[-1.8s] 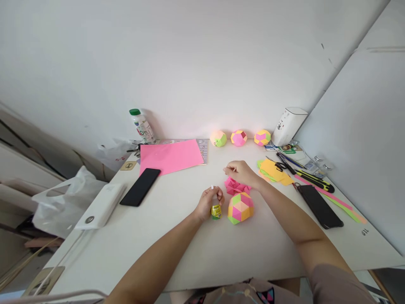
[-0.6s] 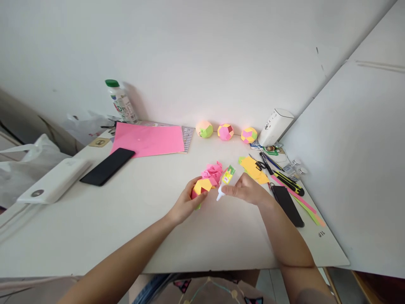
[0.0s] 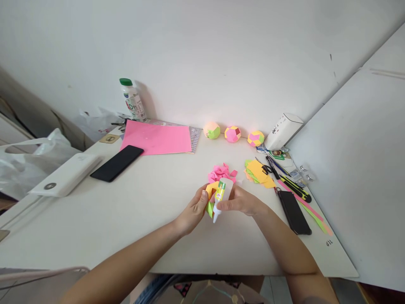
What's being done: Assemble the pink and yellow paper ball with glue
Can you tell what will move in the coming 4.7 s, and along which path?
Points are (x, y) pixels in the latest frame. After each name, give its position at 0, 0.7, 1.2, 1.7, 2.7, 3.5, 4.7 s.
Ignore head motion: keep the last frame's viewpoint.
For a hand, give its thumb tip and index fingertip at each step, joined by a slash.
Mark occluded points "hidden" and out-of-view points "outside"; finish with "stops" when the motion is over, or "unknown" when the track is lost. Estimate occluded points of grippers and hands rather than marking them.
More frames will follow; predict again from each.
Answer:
partly assembled pink, yellow and green paper ball: (212, 195) (223, 178) (210, 181) (210, 182) (211, 193) stops
glue bottle with yellow-green label: (221, 197) (234, 189) (224, 195) (238, 189) (236, 190) (243, 188) (241, 189)
left hand: (207, 189)/(218, 184) (204, 185)/(213, 203) (207, 189)/(215, 188) (208, 193)/(207, 199) (210, 194)/(215, 196) (209, 194)/(215, 192) (209, 192)/(216, 191)
right hand: (217, 208)/(214, 200) (223, 203)/(221, 187) (215, 213)/(210, 198) (233, 207)/(226, 195) (230, 200)/(228, 188) (235, 194)/(231, 183) (230, 200)/(232, 190)

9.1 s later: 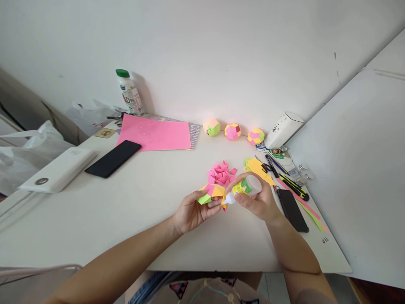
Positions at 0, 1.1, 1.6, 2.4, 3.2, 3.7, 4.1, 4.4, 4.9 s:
glue bottle with yellow-green label: (243, 189) (246, 189) (246, 189) (244, 189) (246, 191) (246, 191) (248, 185) (247, 186) (257, 189)
right hand: (235, 197)/(233, 187) (237, 198)/(235, 188) (237, 196)/(236, 188) (235, 194)/(235, 189) (240, 196)/(238, 185) (239, 197)/(236, 186) (248, 187)/(240, 182) (247, 185)/(242, 177) (273, 178)/(257, 177)

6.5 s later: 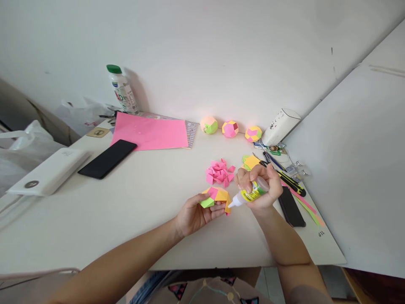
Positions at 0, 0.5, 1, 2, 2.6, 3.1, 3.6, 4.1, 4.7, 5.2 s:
partly assembled pink, yellow and green paper ball: (216, 196) (205, 181) (203, 179) (204, 181) (203, 179) (203, 178) (171, 179) (174, 173) (222, 203) (232, 215)
glue bottle with yellow-green label: (249, 193) (228, 164) (232, 165) (231, 169) (232, 167) (224, 174) (222, 173) (222, 172) (228, 169) (228, 171)
left hand: (211, 195)/(219, 196) (200, 180)/(206, 180) (198, 178)/(201, 177) (200, 180)/(205, 179) (198, 179)/(204, 180) (189, 173)/(203, 177) (202, 184)/(200, 187) (191, 180)/(186, 167) (216, 233)/(227, 213) (217, 222)/(228, 203)
right hand: (271, 162)/(256, 182) (239, 140)/(234, 149) (254, 137)/(241, 155) (255, 140)/(241, 157) (246, 140)/(241, 152) (216, 150)/(216, 165) (215, 147)/(215, 159) (217, 147)/(217, 159) (225, 144)/(226, 154) (224, 145)/(225, 155)

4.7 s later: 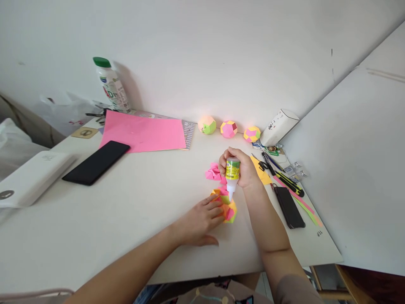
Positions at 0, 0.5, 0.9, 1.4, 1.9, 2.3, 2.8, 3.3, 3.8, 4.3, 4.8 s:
partly assembled pink, yellow and green paper ball: (225, 208) (235, 221) (229, 206) (219, 217) (220, 219) stops
glue bottle with yellow-green label: (232, 174) (232, 176) (234, 174) (236, 176) (234, 183) (234, 186) (236, 186) (235, 182) (230, 187) (230, 189) (230, 190)
left hand: (219, 239)/(230, 218) (220, 227)/(231, 207) (216, 213)/(224, 214) (222, 219)/(220, 213) (219, 212)/(218, 212) stops
right hand: (229, 148)/(229, 158) (227, 148)/(229, 159) (233, 144)/(231, 156) (239, 147)/(237, 161) (243, 149)/(233, 168) (247, 149)/(235, 168) (255, 147)/(238, 169) (248, 146)/(239, 164) (237, 156)/(230, 171) (239, 160)/(232, 175) (239, 161)/(232, 175)

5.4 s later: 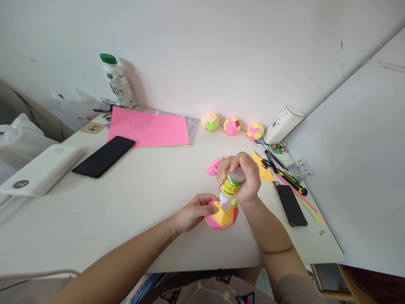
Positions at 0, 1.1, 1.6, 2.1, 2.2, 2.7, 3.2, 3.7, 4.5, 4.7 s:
glue bottle with yellow-green label: (232, 185) (234, 183) (232, 185) (230, 186) (229, 186) (235, 185) (231, 186) (230, 186) (232, 186) (240, 185)
right hand: (241, 157)/(234, 171) (246, 157)/(239, 172) (242, 157)/(236, 173) (238, 162)/(232, 177) (238, 162)/(232, 177) (248, 161)/(240, 176) (240, 161)/(234, 176) (238, 162)/(231, 177) (242, 161)/(236, 177) (253, 161)/(245, 177)

